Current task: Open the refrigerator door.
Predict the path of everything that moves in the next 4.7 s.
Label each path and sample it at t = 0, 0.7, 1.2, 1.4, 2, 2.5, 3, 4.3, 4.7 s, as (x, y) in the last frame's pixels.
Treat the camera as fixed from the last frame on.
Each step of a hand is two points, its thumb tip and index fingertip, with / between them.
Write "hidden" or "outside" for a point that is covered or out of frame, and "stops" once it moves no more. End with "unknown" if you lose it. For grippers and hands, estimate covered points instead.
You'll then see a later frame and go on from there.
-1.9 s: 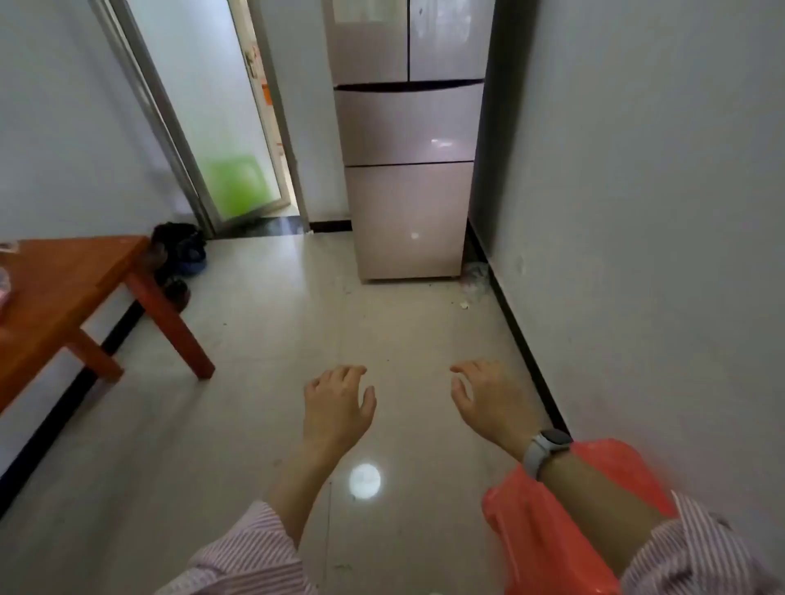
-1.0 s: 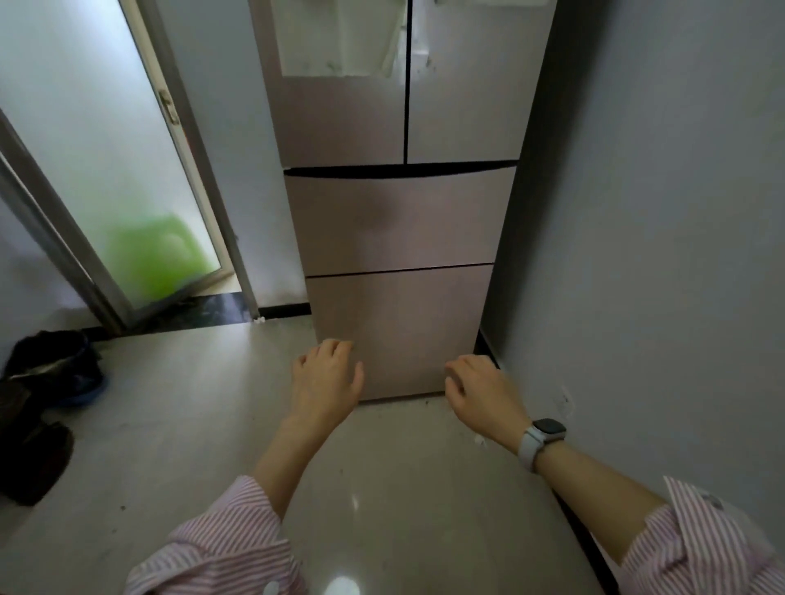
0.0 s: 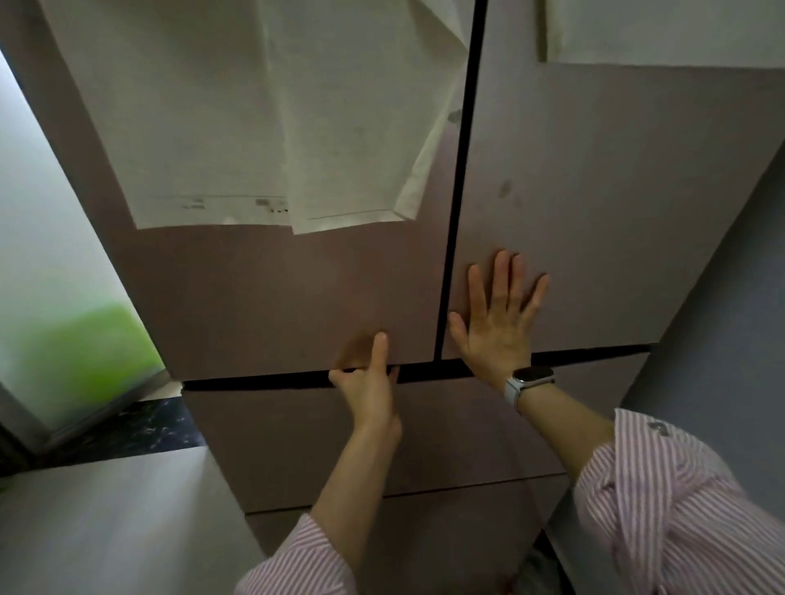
left upper refrigerator door: (270, 184) (270, 185) (264, 249) (99, 284) (92, 267) stops
right upper refrigerator door: (601, 172) (601, 172) (601, 172) (601, 172) (601, 172) (654, 93) (760, 188) outside hidden
left hand: (385, 335)/(354, 350) (368, 378)/(361, 386) (195, 543)/(218, 521) outside outside (368, 401)/(348, 346) (561, 431)/(522, 342) (525, 534)/(512, 460) unknown
right hand: (451, 308)/(478, 258) (469, 320)/(476, 260) (393, 477)/(403, 401) outside/(238, 548) (164, 545)/(115, 476) (485, 316)/(462, 284) (596, 416)/(575, 377) (608, 531)/(607, 473) outside

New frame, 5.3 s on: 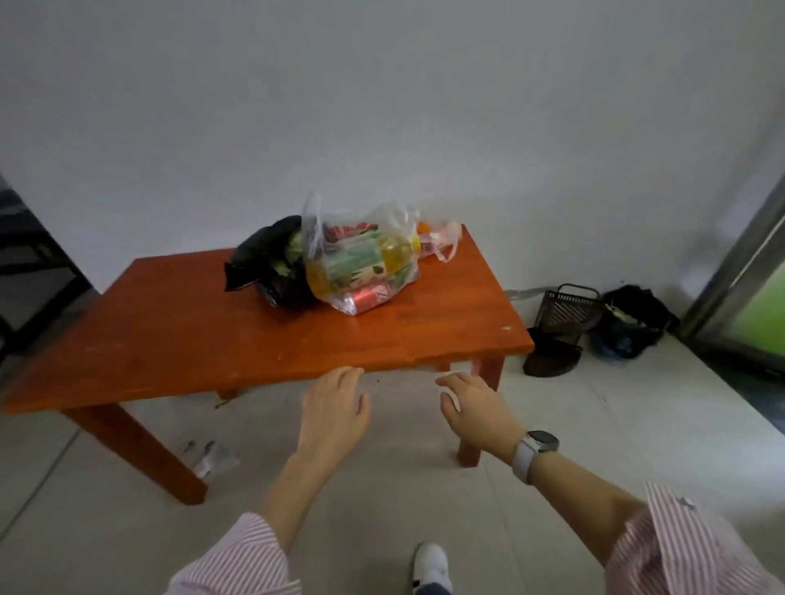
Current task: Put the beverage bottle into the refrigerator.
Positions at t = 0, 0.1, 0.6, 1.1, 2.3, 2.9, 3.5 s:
large orange juice bottle: (362, 264) (362, 264) (362, 264) (362, 264) (358, 271) (363, 275) (356, 241)
large translucent plastic grocery bag: (359, 260) (359, 260) (359, 260) (361, 273) (358, 274) (365, 259) (368, 243)
left hand: (365, 393)/(361, 366) (352, 340)/(348, 319) (364, 228)/(365, 219) (389, 256)/(393, 250) (408, 257)/(406, 246) (397, 261)/(391, 243) (374, 226)/(346, 198)
right hand: (444, 392)/(438, 378) (418, 341)/(413, 330) (391, 249)/(377, 227) (417, 240)/(418, 239) (417, 257)/(417, 250) (425, 235)/(424, 243) (351, 168)/(353, 174)

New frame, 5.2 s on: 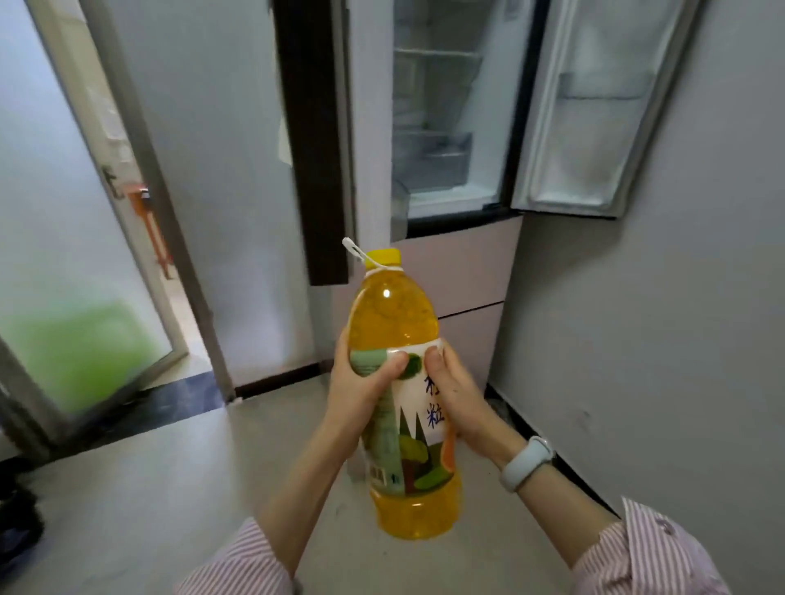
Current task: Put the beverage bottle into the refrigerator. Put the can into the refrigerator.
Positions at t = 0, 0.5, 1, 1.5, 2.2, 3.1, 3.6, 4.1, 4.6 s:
large orange juice bottle: (402, 399) (516, 223) (499, 66) outside (452, 33) (439, 42) (439, 42) hidden hidden
left hand: (408, 362)/(370, 324) (528, 178)/(507, 163) (524, 49)/(493, 10) outside (452, 49)/(454, 1) (424, 69)/(415, 45) (427, 221)/(414, 214) (317, 543)/(281, 550) unknown
right hand: (415, 354)/(403, 347) (536, 172)/(526, 178) (531, 23)/(518, 20) outside (490, 19)/(477, 11) (453, 50)/(458, 37) (446, 208)/(435, 210) (335, 457)/(315, 466) outside

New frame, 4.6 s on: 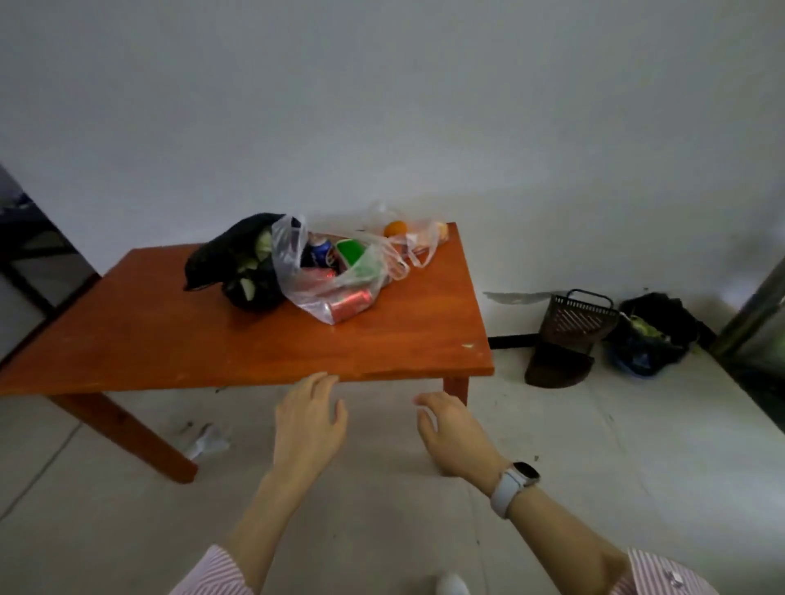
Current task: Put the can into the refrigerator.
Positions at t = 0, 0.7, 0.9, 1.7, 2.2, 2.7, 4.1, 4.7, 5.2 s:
large translucent plastic grocery bag: (334, 272) (327, 259) (336, 271) (337, 277) (330, 263) (331, 268) (333, 270) (316, 261) (316, 261)
red cola can: (319, 277) (319, 277) (319, 277) (319, 277) (319, 277) (319, 277) (319, 277) (315, 307) (316, 312)
blue cola can: (321, 253) (321, 253) (321, 253) (321, 253) (321, 253) (321, 253) (321, 253) (323, 281) (322, 276)
left hand: (339, 403)/(334, 380) (317, 287)/(312, 286) (303, 332)/(313, 320) (323, 326)/(322, 323) (323, 270)/(325, 263) (321, 254)/(321, 243) (299, 290)/(308, 286) (308, 296)/(313, 292) (307, 321)/(314, 298)
right hand: (418, 407)/(413, 394) (355, 290)/(348, 277) (368, 306)/(359, 297) (373, 297)/(376, 292) (376, 263)/(373, 255) (340, 252)/(343, 240) (335, 291)/(338, 276) (340, 300)/(337, 278) (334, 294)/(339, 272)

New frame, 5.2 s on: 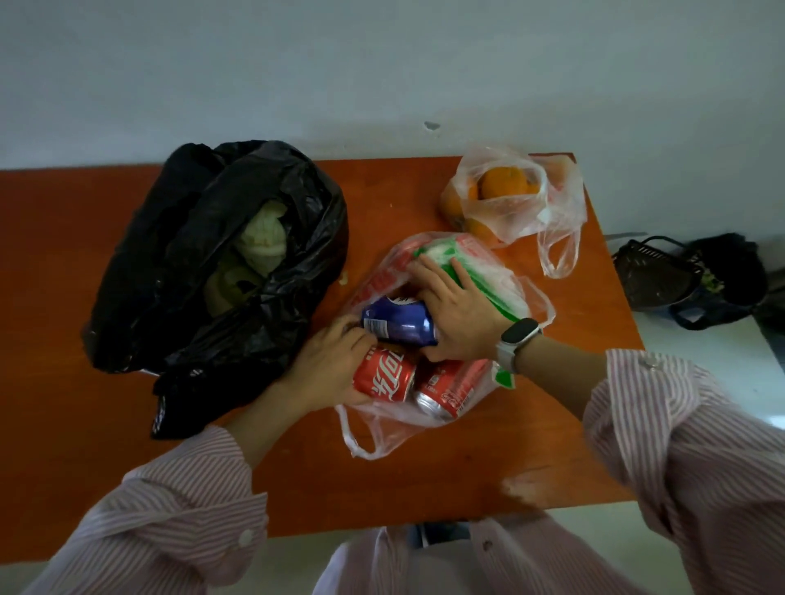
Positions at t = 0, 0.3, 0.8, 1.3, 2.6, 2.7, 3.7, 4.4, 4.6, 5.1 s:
red cola can: (381, 372) (381, 327) (665, 430) hidden hidden hidden hidden hidden hidden hidden
blue cola can: (400, 321) (452, 297) outside hidden hidden hidden hidden hidden hidden hidden
left hand: (376, 406)/(372, 343) (392, 370)/(366, 299) (742, 467)/(684, 373) unknown
right hand: (420, 350)/(416, 290) (446, 318)/(469, 266) outside unknown

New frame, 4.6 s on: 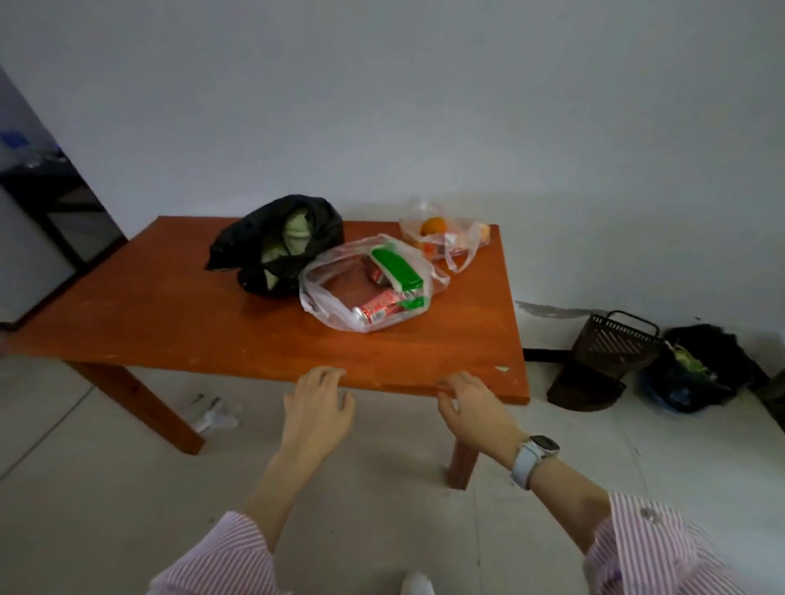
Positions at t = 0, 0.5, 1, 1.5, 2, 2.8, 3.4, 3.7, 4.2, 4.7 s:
large translucent plastic grocery bag: (368, 285) (368, 285) (367, 303) (358, 295) (358, 278) (358, 278) (358, 278) (358, 278) hidden hidden
red cola can: (377, 272) (377, 272) (377, 272) (377, 272) (377, 272) (375, 295) (400, 272) (450, 342) outside hidden
green and white food packet: (399, 272) (399, 272) (399, 272) (399, 272) (374, 279) (436, 298) (466, 302) (497, 412) outside hidden
left hand: (345, 390)/(340, 371) (346, 260)/(347, 243) (383, 253)/(383, 254) (369, 252)/(362, 257) (364, 252)/(371, 258) (360, 301)/(380, 280) (409, 274)/(403, 245) (452, 344)/(460, 308) outside unknown
right hand: (440, 387)/(437, 375) (400, 268)/(406, 252) (399, 255)/(412, 250) (400, 258)/(402, 257) (364, 280)/(379, 269) (425, 298)/(443, 281) (463, 284)/(473, 279) (487, 391)/(519, 379) unknown

